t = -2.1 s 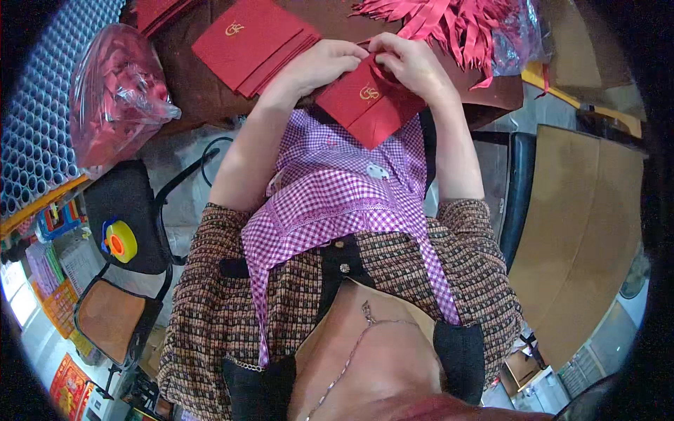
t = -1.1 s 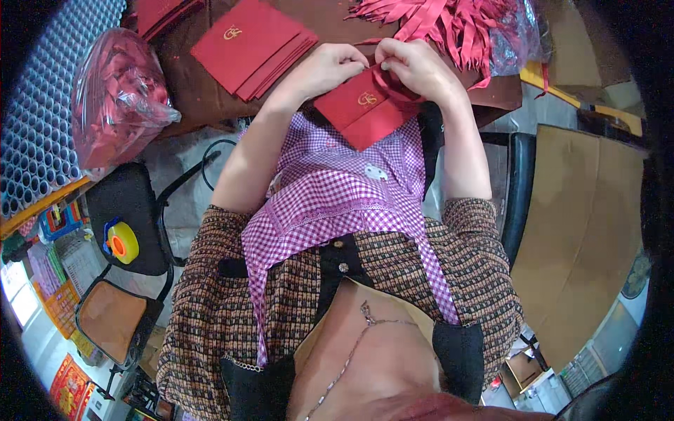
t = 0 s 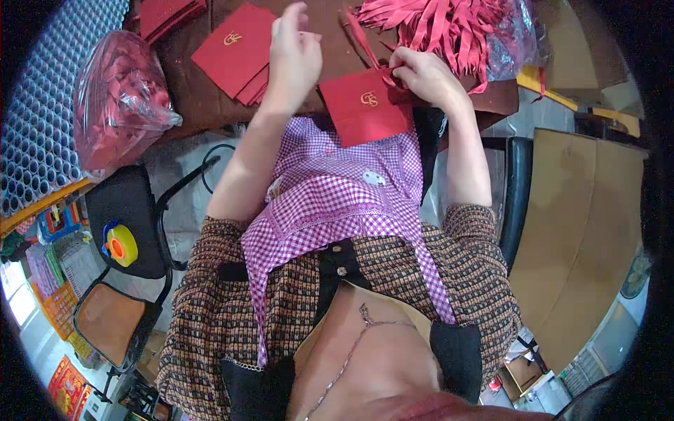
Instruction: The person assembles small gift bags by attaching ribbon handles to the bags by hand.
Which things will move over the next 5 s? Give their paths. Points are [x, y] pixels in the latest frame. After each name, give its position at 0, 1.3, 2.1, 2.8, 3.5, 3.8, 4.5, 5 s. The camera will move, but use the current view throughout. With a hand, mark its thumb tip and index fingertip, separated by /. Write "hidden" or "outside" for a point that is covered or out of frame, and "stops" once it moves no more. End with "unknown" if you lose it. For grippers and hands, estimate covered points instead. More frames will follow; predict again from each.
red gift bag with gold logo: [368, 106] [373, 90] [377, 80] [377, 78] [392, 90] [381, 96] [373, 102] [375, 109]
red satin ribbon handle: [374, 62] [376, 58] [380, 58] [380, 59] [381, 68] [372, 55] [372, 78] [379, 106]
left hand: [313, 28]/[309, 14] [341, 65]/[344, 67] [337, 76]/[344, 62] [340, 76]/[345, 64] [371, 85]/[376, 77] [364, 80]/[368, 70] [352, 77]/[360, 69] [356, 88]/[360, 82]
right hand: [400, 67]/[397, 62] [377, 86]/[373, 81] [356, 80]/[363, 78] [354, 83]/[363, 84] [378, 81]/[381, 77] [379, 72]/[377, 56] [373, 88]/[375, 68] [385, 81]/[375, 76]

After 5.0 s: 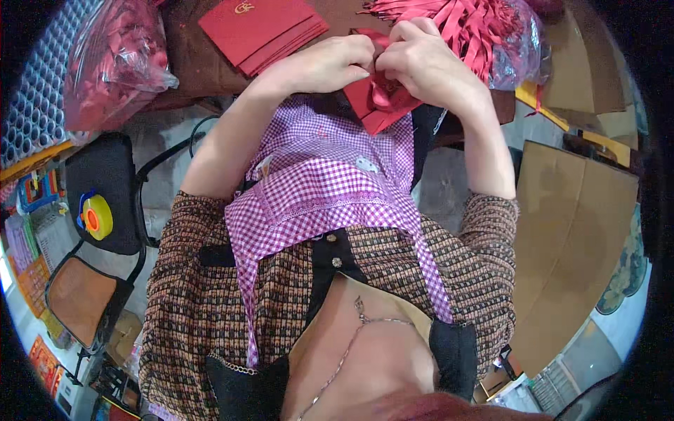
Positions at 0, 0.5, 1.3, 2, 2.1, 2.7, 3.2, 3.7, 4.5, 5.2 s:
red gift bag with gold logo: [379, 97] [381, 113] [374, 95] [368, 72] [367, 71] [366, 79] [365, 91] [362, 92] [362, 91] [363, 97]
red satin ribbon handle: [383, 95] [362, 72] [397, 15] [336, 13] [333, 14] [341, 21] [347, 28] [345, 29] [345, 25] [340, 25]
red satin ribbon handle: hidden hidden hidden hidden hidden [456, 47] [418, 41] [416, 41] [417, 31] [377, 51]
left hand: [363, 74]/[367, 69] [334, 35]/[339, 37] [367, 68]/[379, 63] [330, 52]/[330, 49] [330, 49]/[330, 47] [341, 58]/[341, 48] [350, 62]/[343, 50] [355, 66]/[352, 48] [357, 60]/[364, 45] [361, 57]/[365, 45]
right hand: [394, 70]/[385, 65] [402, 101]/[393, 97] [413, 68]/[399, 59] [408, 66]/[405, 50] [411, 67]/[408, 54] [470, 40]/[474, 32] [377, 63]/[381, 61] [373, 59]/[378, 59] [378, 54]/[383, 57] [374, 54]/[381, 54]

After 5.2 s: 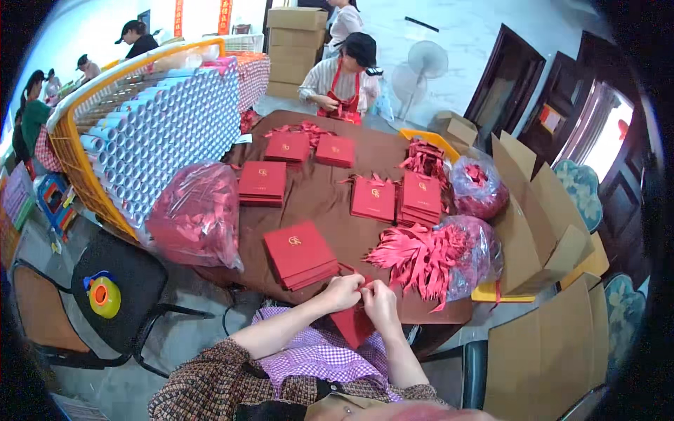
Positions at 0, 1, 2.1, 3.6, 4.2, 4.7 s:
red gift bag with gold logo: [355, 318] [351, 320] [352, 327] [353, 318] [350, 315] [369, 305]
red satin ribbon handle: [347, 267] [348, 278] [362, 285] [368, 288] [368, 289] [356, 272]
red satin ribbon handle: [368, 286] [363, 292] [361, 308] [366, 309] [366, 312] [380, 282]
left hand: [357, 291]/[360, 283] [358, 298]/[359, 295] [356, 299]/[356, 299] [334, 307]/[334, 301] [335, 303]/[334, 299] [346, 285]/[348, 284]
right hand: [365, 289]/[370, 289] [365, 301]/[371, 293] [374, 313]/[373, 309] [396, 283]/[395, 279] [397, 289]/[401, 289] [375, 296]/[372, 291]

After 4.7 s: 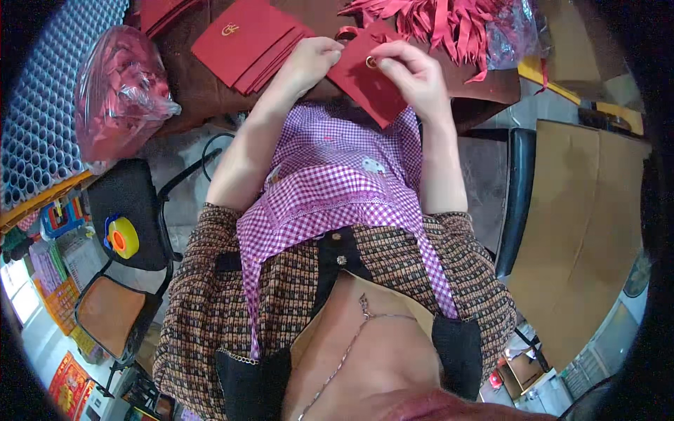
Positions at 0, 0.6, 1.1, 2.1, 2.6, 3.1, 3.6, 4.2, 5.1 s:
red gift bag with gold logo: [378, 74] [375, 72] [372, 68] [383, 54] [370, 100] [366, 116] [356, 108] [354, 106] [338, 22]
red satin ribbon handle: [347, 33] [349, 33] [348, 33] [353, 37] [338, 42] [347, 48] [357, 55] [339, 41] hidden
red satin ribbon handle: [383, 40] [381, 42] [381, 42] [354, 60] [352, 75] [359, 83] [340, 60] [371, 62] hidden
left hand: [337, 54]/[340, 51] [340, 67]/[347, 52] [338, 67]/[345, 53] [343, 67]/[348, 59] [344, 78]/[351, 74] [357, 77]/[354, 77] [307, 33]/[315, 42] [298, 22]/[308, 24] [298, 22]/[319, 22]
right hand: [382, 63]/[375, 55] [363, 65]/[365, 59] [357, 64]/[364, 61] [359, 68]/[358, 61] [369, 70]/[365, 65] [372, 78]/[366, 76] [376, 87]/[372, 79] [392, 82]/[393, 71] [393, 57]/[366, 29]

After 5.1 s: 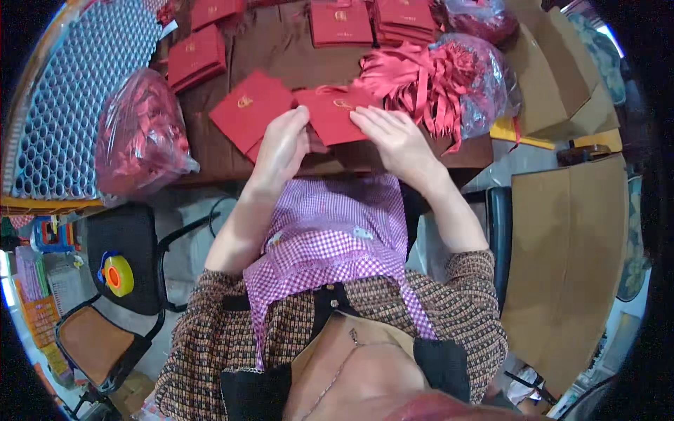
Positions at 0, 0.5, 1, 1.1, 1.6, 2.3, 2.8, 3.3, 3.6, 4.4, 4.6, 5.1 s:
red gift bag with gold logo: [339, 116] outside [327, 18] [332, 17] [341, 23] [341, 23] [341, 23] hidden hidden hidden hidden hidden
red gift bag with gold logo: [252, 109] [252, 109] [252, 109] [252, 109] [259, 119] [270, 115] [355, 169] [358, 151] [354, 162] [349, 166] [348, 167] [346, 171]
red satin ribbon handle: hidden hidden hidden hidden hidden hidden hidden [410, 87] [410, 119] [409, 132] stops
left hand: [303, 106]/[320, 106] [305, 131]/[313, 128] [294, 139]/[301, 131] [272, 120]/[278, 112] [245, 106]/[225, 98] [237, 96]/[235, 93] [332, 145]/[331, 136] [336, 140]/[335, 131] [338, 142]/[337, 130] [340, 145]/[341, 131] stops
right hand: [379, 138]/[358, 115] outside [353, 39]/[338, 28] [358, 36]/[343, 22] [380, 65]/[375, 53] [373, 112]/[372, 105] [384, 47]/[384, 43] [395, 50]/[392, 48] [373, 127]/[373, 123] [354, 139]/[359, 141] [352, 140]/[359, 143] [348, 137]/[356, 139]

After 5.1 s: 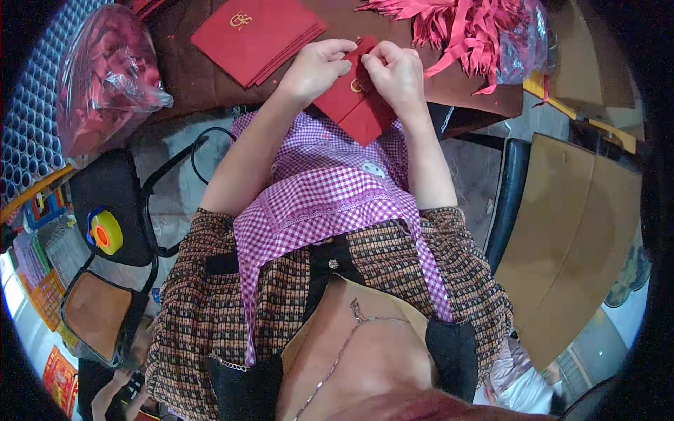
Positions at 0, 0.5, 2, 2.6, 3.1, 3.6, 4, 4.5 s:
red gift bag with gold logo: [359, 95] [365, 95] [366, 110] [367, 117] [369, 120] [376, 100] [377, 89] [382, 89]
red satin ribbon handle: [438, 66] [383, 66] [382, 113] [388, 123] [382, 104] [393, 62] [404, 67] [412, 59]
left hand: [349, 66]/[353, 48] [353, 67]/[360, 47] [363, 78]/[373, 69] [368, 87]/[373, 81] [359, 70]/[358, 71] [320, 38]/[328, 23] [345, 73]/[338, 63] [338, 70]/[349, 63]
right hand: [366, 56]/[375, 59] [390, 46]/[386, 34] [386, 74]/[382, 66] [388, 81]/[386, 78] [391, 91]/[390, 88] [414, 65]/[412, 60] [465, 51]/[465, 44] [474, 85]/[475, 80]

